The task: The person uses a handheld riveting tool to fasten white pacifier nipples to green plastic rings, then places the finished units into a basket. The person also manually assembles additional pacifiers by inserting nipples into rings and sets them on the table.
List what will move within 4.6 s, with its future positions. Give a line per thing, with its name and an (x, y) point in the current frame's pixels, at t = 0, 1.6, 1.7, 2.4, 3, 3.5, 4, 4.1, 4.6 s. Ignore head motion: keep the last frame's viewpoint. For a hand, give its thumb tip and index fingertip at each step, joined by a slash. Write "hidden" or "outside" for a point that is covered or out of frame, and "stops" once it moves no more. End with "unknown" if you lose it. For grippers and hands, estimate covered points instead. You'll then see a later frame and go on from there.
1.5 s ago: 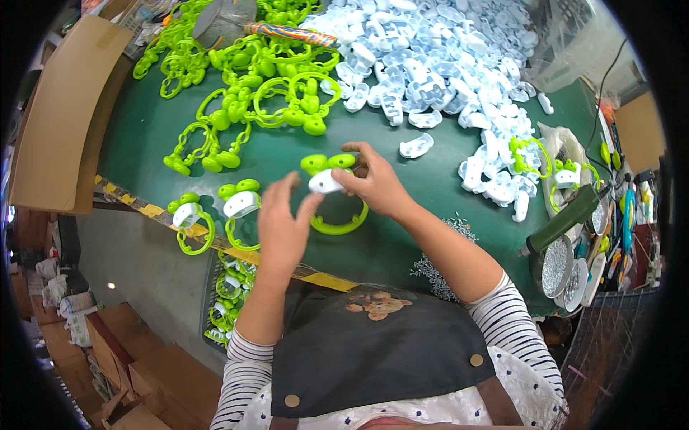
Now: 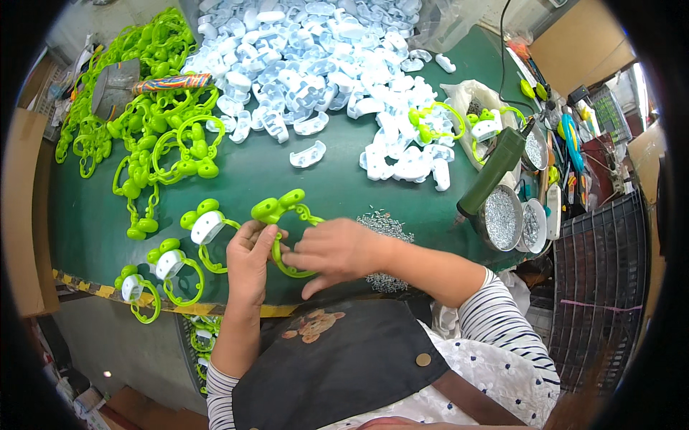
green plastic ring: (291, 233) (312, 220) (311, 221) (306, 214) (301, 218) (297, 245) stops
green plastic ring: (201, 145) (201, 145) (201, 145) (201, 145) (201, 145) (201, 146) (268, 160) (277, 151) (255, 159)
white plastic shell with holes: hidden (372, 160) (372, 160) (300, 207) (298, 211) (290, 234) stops
left hand: (268, 225)/(272, 219) (283, 214)/(284, 202) (283, 214)/(284, 202) (285, 213)/(283, 200) (292, 225)/(275, 199) (187, 170)/(190, 149) (231, 182)/(231, 151) (243, 179)/(224, 151) (222, 165)/(236, 157)
right hand: (303, 282)/(290, 250) (340, 193)/(355, 169) (348, 186)/(362, 162) (318, 215)/(302, 200) (303, 211)/(297, 186) (291, 236)/(297, 197) (289, 190)/(285, 166) (284, 192)/(286, 172) (332, 159)/(335, 137)

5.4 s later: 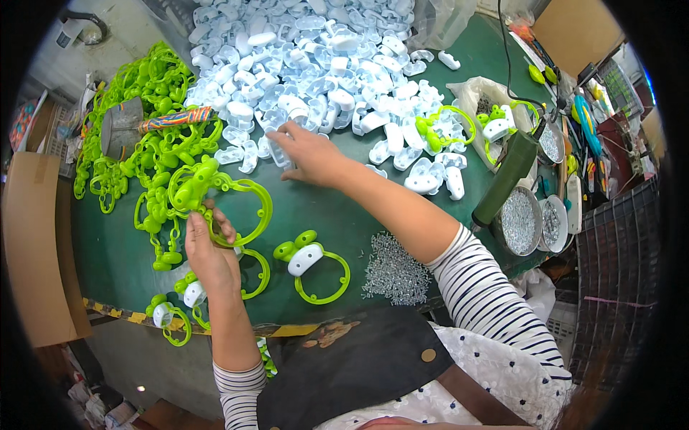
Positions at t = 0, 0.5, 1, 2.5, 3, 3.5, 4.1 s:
green plastic ring: (226, 204) (259, 195) (268, 195) (310, 199) (318, 196) (301, 193) (244, 189)
white plastic shell: hidden hidden (335, 153) (302, 190) (305, 181) (292, 178) (234, 176)
left hand: (193, 213)/(209, 200) (223, 197)/(241, 188) (233, 195)/(251, 188) (273, 189)/(286, 178) (280, 192)/(292, 179) (268, 188)/(277, 176) (219, 184)/(222, 176)
right hand: (288, 177)/(273, 138) (314, 170)/(312, 137) (322, 164)/(335, 144) (305, 194)/(307, 155) (303, 194)/(314, 158) (318, 166)/(303, 167) (319, 153)/(322, 143)

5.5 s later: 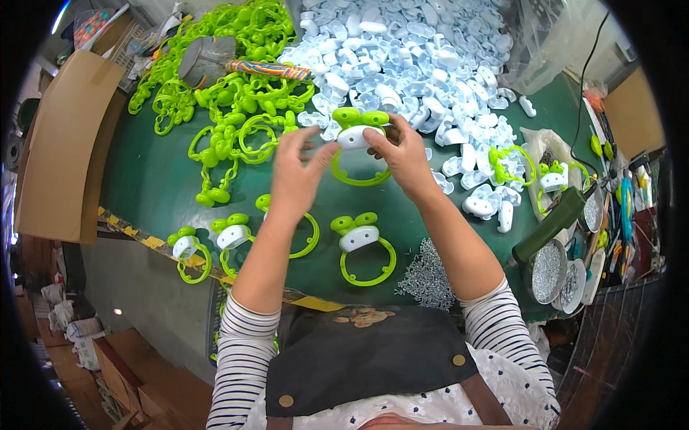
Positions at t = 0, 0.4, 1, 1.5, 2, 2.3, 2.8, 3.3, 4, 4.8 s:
green plastic ring: (361, 147) (324, 189) (380, 183) stops
green plastic ring: (262, 138) (265, 133) (367, 136) (352, 158) (373, 164) (379, 168) (380, 169) (398, 177) (427, 189) (395, 168)
white plastic shell with holes: (360, 137) (316, 179) (339, 176) stops
white plastic shell: hidden hidden hidden hidden hidden hidden hidden (446, 167) (420, 170) (388, 150)
left hand: (331, 148)/(318, 133) (267, 149)/(264, 142) (334, 114)/(347, 117) (317, 140)/(323, 136) (339, 147)/(344, 143) (345, 150)/(350, 148) (347, 154)/(356, 151) (364, 158)/(371, 157) (400, 170)/(405, 165) (373, 156)/(369, 142)
right hand: (361, 137)/(369, 120) (320, 173)/(335, 156) (414, 112)/(405, 109) (449, 170)/(452, 163) (467, 153)/(475, 148) (457, 147)/(459, 143) (468, 150)/(473, 140) (436, 176)/(457, 163) (417, 182)/(423, 164) (421, 188)/(431, 180)

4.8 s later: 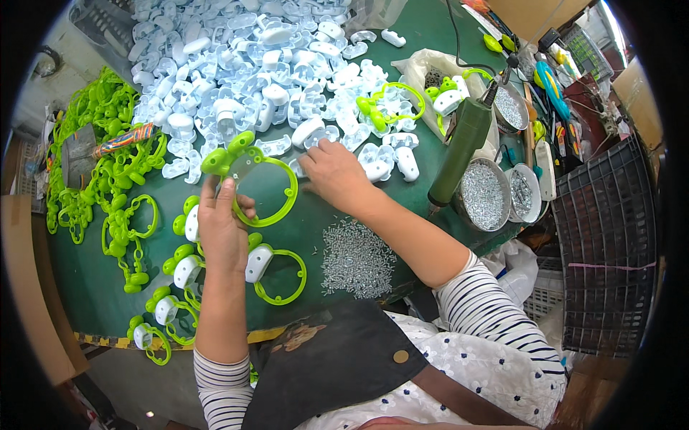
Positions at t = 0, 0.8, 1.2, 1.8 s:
green plastic ring: (254, 181) (277, 183) (302, 204) (329, 218)
white plastic shell with holes: (299, 167) (276, 175) (298, 196) (326, 203)
left hand: (228, 181)/(224, 166) (260, 191)/(253, 167) (289, 195)/(281, 176) (314, 202)/(298, 208)
right hand: (304, 179)/(308, 166) (291, 174)/(285, 168) (307, 190)/(302, 157) (313, 136)/(317, 117)

